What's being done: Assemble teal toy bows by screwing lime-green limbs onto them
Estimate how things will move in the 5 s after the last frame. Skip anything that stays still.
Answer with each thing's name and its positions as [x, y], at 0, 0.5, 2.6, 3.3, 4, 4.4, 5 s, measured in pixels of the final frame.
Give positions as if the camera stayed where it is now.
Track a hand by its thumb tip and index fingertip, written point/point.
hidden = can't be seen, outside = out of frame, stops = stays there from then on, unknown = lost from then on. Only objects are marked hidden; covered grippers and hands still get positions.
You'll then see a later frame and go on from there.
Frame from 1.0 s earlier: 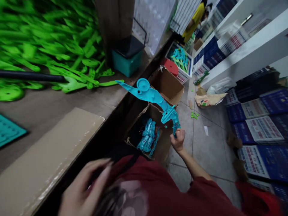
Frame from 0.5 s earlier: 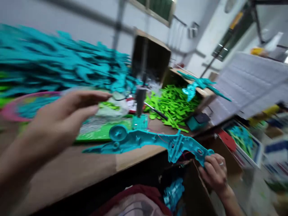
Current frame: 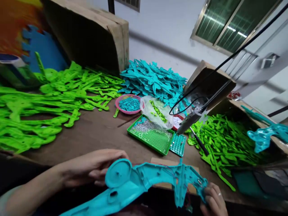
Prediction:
teal toy bow body: [181, 180] [162, 168] stops
lime-green bow limb: hidden hidden hidden [106, 112] [142, 144] [145, 144] [148, 146]
right hand: [207, 198]/[207, 205] [186, 174]/[184, 171] unknown

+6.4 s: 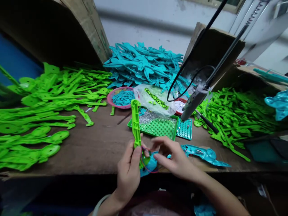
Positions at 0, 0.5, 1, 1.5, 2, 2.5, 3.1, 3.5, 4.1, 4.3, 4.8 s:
teal toy bow body: [182, 151] [174, 154] [174, 154] [174, 154] [174, 154] [174, 154] [174, 154] [174, 154] [173, 153] [174, 151] [186, 148]
lime-green bow limb: [137, 137] [148, 160] [147, 153] [144, 157] [149, 159] [151, 148] [151, 150] [154, 149] [144, 158] [141, 157] [144, 130]
left hand: [138, 147]/[143, 141] [148, 156]/[155, 145] [149, 153]/[156, 145] [145, 151]/[151, 147] [154, 153]/[159, 145] [150, 151]/[155, 139] [150, 152]/[157, 142] [152, 153]/[159, 139] [145, 140]/[154, 139] [143, 139]/[150, 138] [143, 119]/[148, 126]
right hand: [155, 155]/[152, 145] [150, 147]/[149, 151] [155, 147]/[151, 146] [159, 141]/[160, 145] [157, 143]/[158, 149] [156, 143]/[154, 148] [155, 148]/[154, 148] [158, 147]/[156, 150] [156, 155]/[149, 143] [163, 159]/[157, 156] [187, 148]/[183, 152]

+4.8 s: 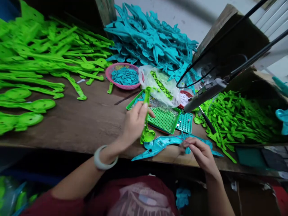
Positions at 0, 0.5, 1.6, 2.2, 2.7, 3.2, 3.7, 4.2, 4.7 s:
teal toy bow body: [185, 142] [178, 140] [181, 139] [183, 142] stops
lime-green bow limb: [146, 117] [124, 139] [129, 132] [128, 133] [127, 133] [129, 135] [129, 135] [130, 136] [127, 135]
left hand: [147, 104]/[151, 113] [119, 127]/[118, 131] [123, 134]/[123, 128] [129, 138]/[134, 136] [128, 133]/[135, 136] [130, 137]/[134, 139] [129, 137]/[133, 138] [129, 138]/[133, 138] [123, 132]/[125, 136]
right hand: [187, 143]/[182, 146] [163, 155]/[158, 146] [160, 143]/[156, 146] [138, 147]/[139, 143] [133, 143]/[132, 139] [135, 137]/[137, 140] stops

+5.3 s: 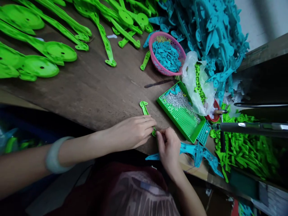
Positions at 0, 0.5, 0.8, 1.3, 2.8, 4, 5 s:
teal toy bow body: [198, 154] [198, 154] [198, 154] [198, 154] [198, 154] [199, 153] [198, 148]
lime-green bow limb: [153, 128] [153, 128] [152, 126] [152, 128] [150, 126] [150, 124] [148, 124]
left hand: [151, 134]/[154, 132] [153, 132]/[154, 132] [154, 132]/[156, 133] [153, 136]/[157, 135] [167, 152]/[166, 142] [164, 150]/[165, 142] [173, 151]/[171, 143]
right hand: [159, 132]/[159, 138] [158, 136]/[156, 139] [159, 136]/[156, 140] [164, 147]/[158, 143] [171, 144]/[166, 144] [177, 146]/[172, 144] [181, 146]/[176, 146]

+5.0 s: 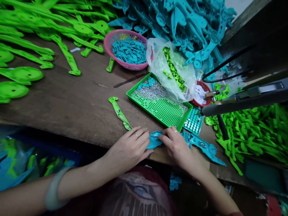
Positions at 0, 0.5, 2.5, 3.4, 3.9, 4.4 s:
teal toy bow body: [187, 139] [180, 142] [182, 145] [184, 146] [185, 147] [146, 146]
lime-green bow limb: [126, 123] [133, 118] [130, 124] stops
left hand: [152, 147]/[151, 138] [147, 144]/[152, 138] [154, 142]/[161, 140] unknown
right hand: [163, 140]/[159, 141] [164, 139]/[157, 138] [177, 143]/[172, 137] [230, 110]/[222, 107] [245, 80]/[247, 82] [167, 202]/[160, 191]

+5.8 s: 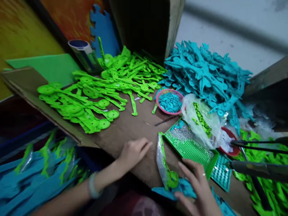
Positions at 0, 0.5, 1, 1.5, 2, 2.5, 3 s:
lime-green bow limb cover half: hidden hidden hidden [135, 93] [135, 136] [175, 172] [173, 166]
lime-green bow limb: hidden hidden [122, 111] [113, 121] stops
left hand: [153, 142]/[148, 148] [144, 150]/[143, 157] [146, 151]/[145, 156] [145, 152]/[145, 157] [121, 149]/[120, 139] [157, 184]/[170, 177] [163, 155]/[162, 148]
right hand: [174, 185]/[174, 162] [137, 101]/[141, 97] [136, 108]/[136, 103] [131, 102]/[132, 98] [134, 135]/[137, 135] [157, 203]/[153, 186] [172, 177]/[179, 188]

